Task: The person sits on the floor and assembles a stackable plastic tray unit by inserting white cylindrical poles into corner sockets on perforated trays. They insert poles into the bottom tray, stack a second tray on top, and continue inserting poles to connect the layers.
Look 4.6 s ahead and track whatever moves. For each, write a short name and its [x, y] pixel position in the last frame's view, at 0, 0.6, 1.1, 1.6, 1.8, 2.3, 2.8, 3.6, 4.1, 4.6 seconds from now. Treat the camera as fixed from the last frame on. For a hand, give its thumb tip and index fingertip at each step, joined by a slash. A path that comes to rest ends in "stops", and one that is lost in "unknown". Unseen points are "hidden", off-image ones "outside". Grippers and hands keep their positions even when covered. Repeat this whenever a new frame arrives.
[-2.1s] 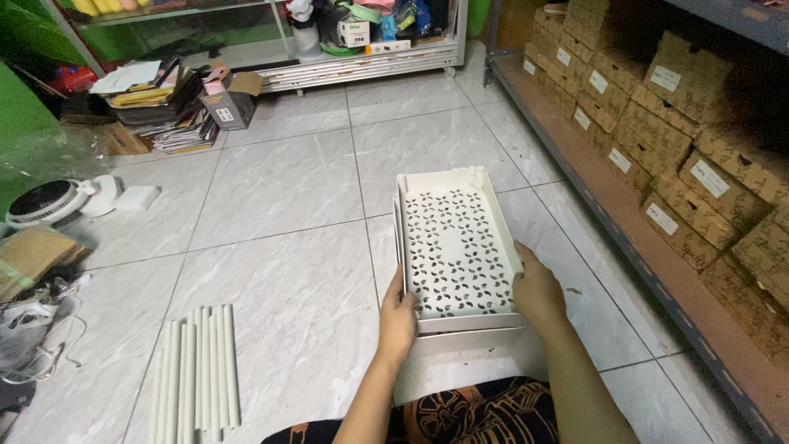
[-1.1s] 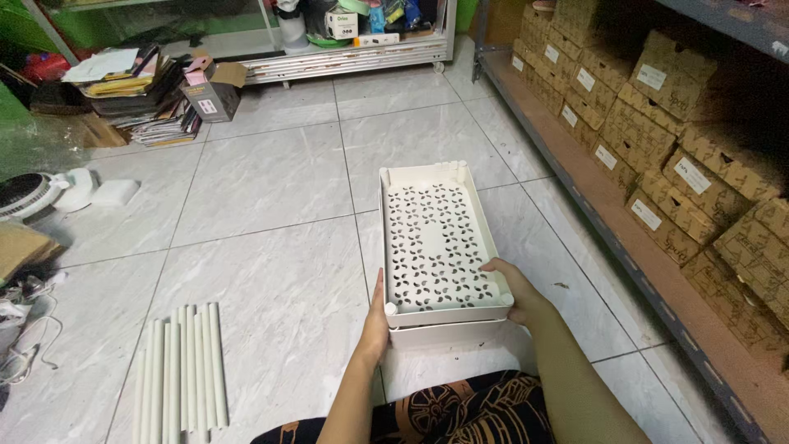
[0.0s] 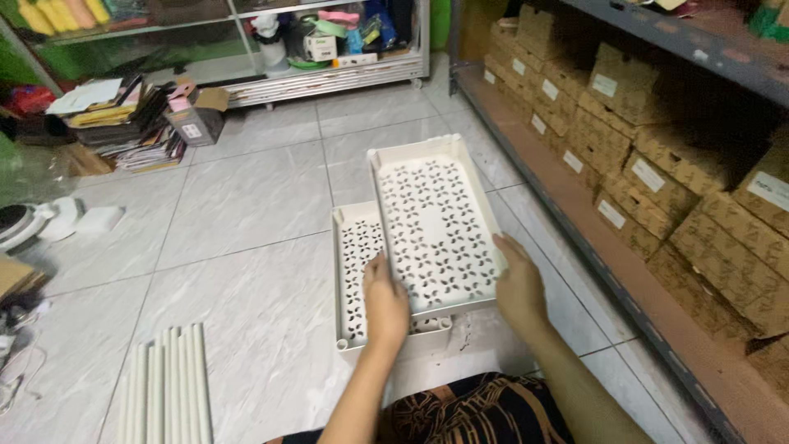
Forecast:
white perforated plastic tray: [434, 224] [511, 262] [499, 268] stops
white perforated plastic tray: [362, 274] [362, 274] [362, 274] [362, 274] [362, 274] [389, 271] [400, 270] [431, 269] [405, 251] [301, 295]
white perforated plastic tray: hidden hidden hidden hidden hidden hidden hidden [439, 347] [440, 275] [440, 275]
white perforated plastic tray: hidden hidden hidden hidden hidden hidden hidden [372, 253] [364, 265] [355, 279]
left hand: [391, 285]/[383, 255] [471, 283]/[468, 282] [471, 322]/[458, 289] [496, 297]/[480, 256] [459, 272]/[441, 236] [351, 298]/[322, 268] [362, 315]/[356, 282] [399, 314]/[385, 283] [378, 308]/[361, 273] [283, 347]/[264, 331]
right hand: [510, 274]/[498, 237] [577, 307]/[564, 275] [560, 313]/[546, 283] [523, 288]/[517, 270] [480, 270]/[480, 246] [437, 285]/[440, 247] [454, 283]/[447, 259] [486, 285]/[486, 259] [469, 272]/[464, 240] [359, 281]/[345, 260]

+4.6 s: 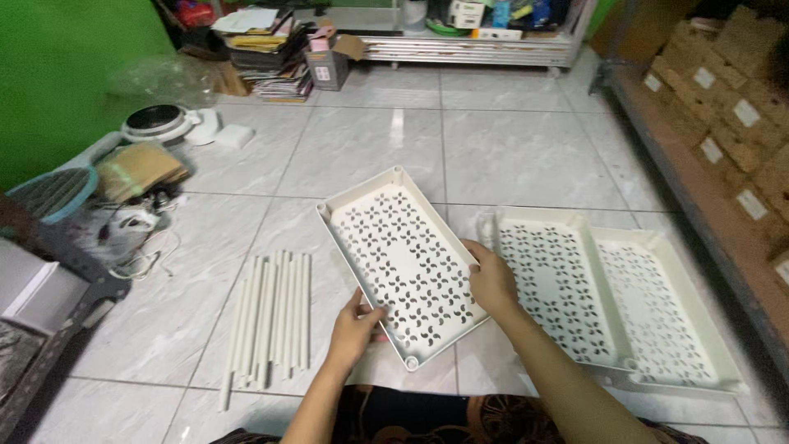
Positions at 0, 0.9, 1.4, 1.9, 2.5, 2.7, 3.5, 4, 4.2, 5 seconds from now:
white perforated plastic tray: [404, 264] [406, 282] [401, 279] [401, 279] [401, 279] [401, 279] [401, 279] [401, 275] stops
white cylindrical pole: [304, 311] [304, 311] [304, 311] [304, 311] [302, 300] [305, 268] [411, 291] [382, 310] [386, 315] [375, 320]
left hand: [383, 310]/[361, 288] [371, 309]/[363, 294] [291, 314]/[292, 298] [292, 339]/[293, 314] [302, 334]/[302, 313] [310, 328]/[308, 302] [380, 348]/[386, 329] [389, 341]/[386, 322] stops
right hand: [472, 267]/[462, 242] [460, 302]/[458, 278] [377, 289]/[379, 265] [322, 313]/[332, 299] [312, 309]/[318, 318] [322, 299]/[325, 301] [404, 308]/[404, 299] [385, 338]/[384, 323] [384, 346]/[385, 331] [384, 318]/[386, 311]

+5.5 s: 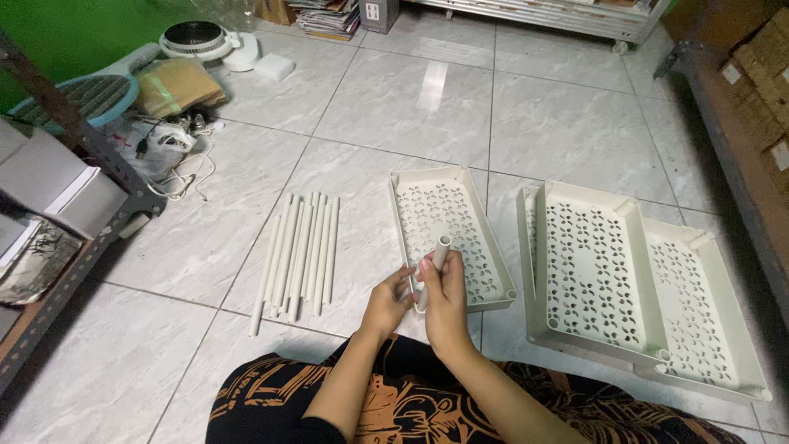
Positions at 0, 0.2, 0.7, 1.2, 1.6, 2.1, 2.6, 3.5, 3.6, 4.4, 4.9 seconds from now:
right hand: [426, 262]/[427, 266] [419, 251]/[426, 276] [414, 259]/[435, 274] [411, 243]/[428, 267] [407, 267]/[433, 269] [416, 250]/[434, 270] [414, 242]/[424, 265] [428, 240]/[429, 264] [424, 241]/[425, 263] [419, 236]/[418, 254] [415, 255]/[442, 266]

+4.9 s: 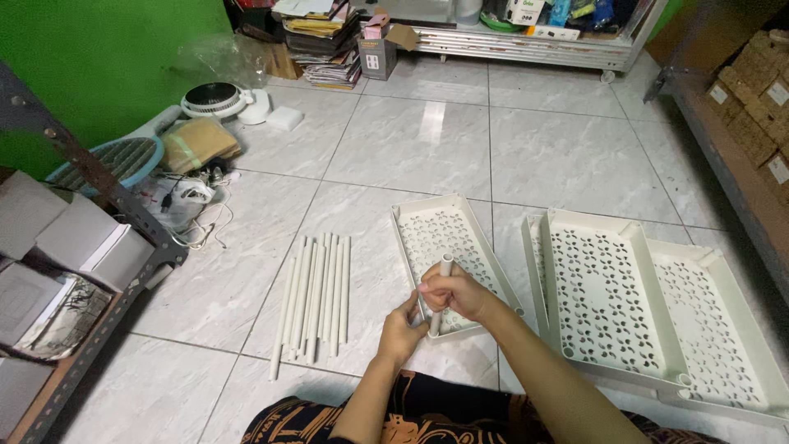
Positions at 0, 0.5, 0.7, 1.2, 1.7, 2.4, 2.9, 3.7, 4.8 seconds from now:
white cylindrical pole: [440, 295] [435, 291] [438, 294] [438, 294] [448, 294] [446, 295] [452, 294] [452, 294] [424, 289]
white cylindrical pole: [345, 290] [345, 290] [345, 290] [345, 290] [345, 290] [345, 290] [345, 290] [360, 278] [522, 189]
left hand: [428, 325]/[413, 291] [426, 323]/[415, 287] [426, 323]/[415, 288] [428, 324]/[416, 288] [430, 320]/[416, 286] [416, 315]/[408, 285] [330, 311]/[332, 293] [332, 319]/[335, 290] [426, 316]/[427, 302]
right hand: [424, 286]/[451, 294] [419, 258]/[427, 280] [420, 268]/[438, 288] [417, 266]/[426, 282] [436, 277]/[456, 286] [434, 268]/[441, 262] [354, 293]/[358, 279] [355, 293]/[362, 288] [494, 233]/[501, 219]

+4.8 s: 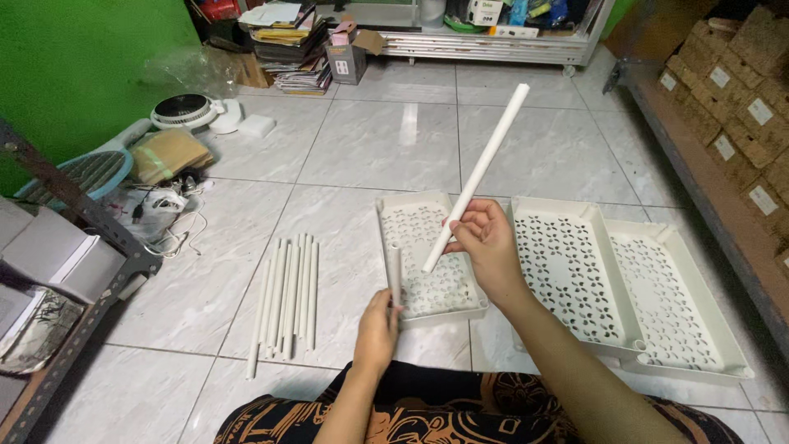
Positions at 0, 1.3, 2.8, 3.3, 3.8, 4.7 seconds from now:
white perforated plastic tray: [427, 257] [427, 261] [427, 260] [422, 254] [419, 265] [409, 264]
white cylindrical pole: [396, 280] [350, 245] [350, 245] [356, 211] [357, 203] [331, 209]
white cylindrical pole: [476, 178] [458, 267] [435, 295] [448, 255] [462, 237] [436, 223]
left hand: [399, 306]/[400, 293] [425, 336]/[426, 327] [423, 338]/[422, 328] [426, 322]/[419, 299] [420, 329]/[426, 307] [423, 327]/[422, 299]
right hand: [454, 221]/[460, 208] [440, 306]/[445, 277] [422, 283]/[446, 294] [448, 228]/[453, 243] [477, 198]/[458, 222] [445, 223]/[427, 238]

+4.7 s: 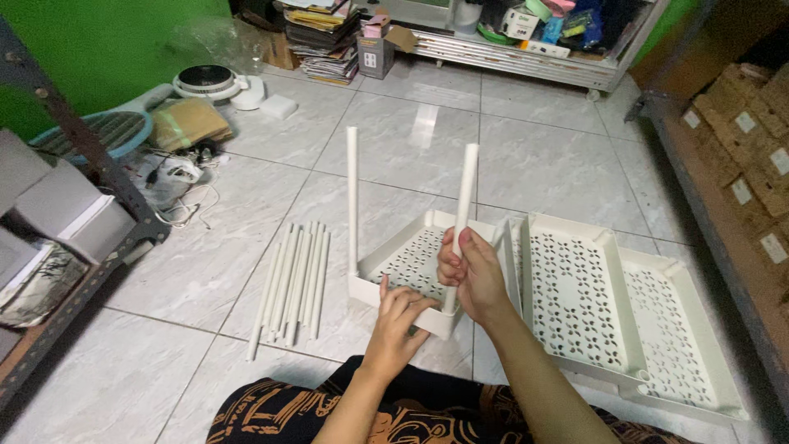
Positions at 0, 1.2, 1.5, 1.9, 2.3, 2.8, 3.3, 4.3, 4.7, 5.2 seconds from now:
white cylindrical pole: [353, 201] [344, 199] [346, 197] [341, 205] [363, 190] [363, 196] [360, 191] [367, 226] [363, 259] [354, 240]
white cylindrical pole: [461, 228] [463, 213] [467, 210] [461, 218] [483, 225] [482, 229] [478, 223] [476, 262] [465, 298] [441, 296]
left hand: [431, 330]/[435, 303] [433, 326]/[442, 292] [432, 325]/[443, 289] [434, 330]/[443, 298] [426, 330]/[443, 294] [431, 335]/[449, 302] [432, 328]/[449, 292] [422, 326]/[437, 314] [408, 334]/[429, 329] [397, 328]/[409, 316]
right hand: [469, 229]/[448, 242] [467, 212]/[461, 248] [458, 218]/[449, 228] [472, 217]/[453, 240] [488, 232]/[465, 245] [493, 224]/[476, 257] [481, 232]/[460, 239] [463, 271]/[463, 274] [446, 308]/[453, 303] [431, 326]/[431, 315]

